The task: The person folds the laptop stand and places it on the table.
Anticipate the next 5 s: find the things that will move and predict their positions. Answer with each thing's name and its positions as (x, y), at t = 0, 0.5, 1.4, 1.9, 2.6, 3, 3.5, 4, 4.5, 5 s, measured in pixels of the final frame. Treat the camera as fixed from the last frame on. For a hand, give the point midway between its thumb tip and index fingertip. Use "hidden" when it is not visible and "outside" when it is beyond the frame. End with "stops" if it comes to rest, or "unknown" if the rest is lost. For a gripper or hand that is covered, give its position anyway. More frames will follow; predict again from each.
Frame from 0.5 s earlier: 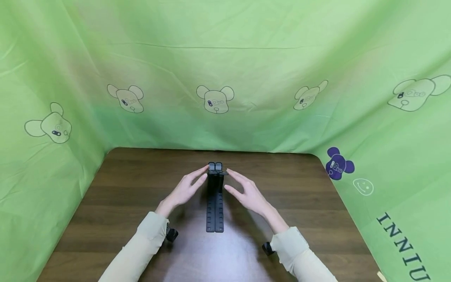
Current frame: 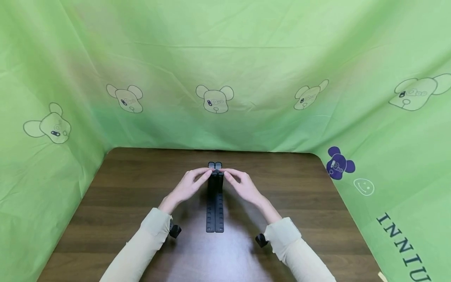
left hand: (224, 170) (225, 170) (226, 155) (226, 151) (227, 147) (227, 148) (219, 155) (223, 164) (223, 164) (223, 173)
right hand: (234, 171) (234, 171) (236, 158) (239, 155) (235, 149) (236, 150) (239, 161) (234, 164) (235, 165) (233, 174)

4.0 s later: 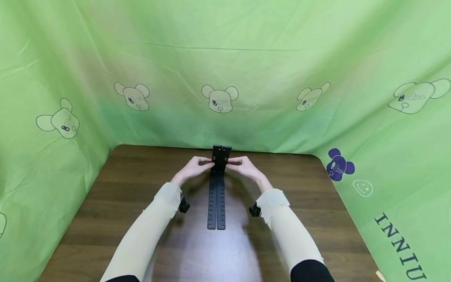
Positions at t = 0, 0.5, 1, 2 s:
black folding laptop stand: (217, 186) (217, 187) (216, 193) (217, 197)
left hand: (226, 162) (226, 163) (226, 171) (224, 187)
right hand: (237, 163) (237, 164) (235, 172) (234, 188)

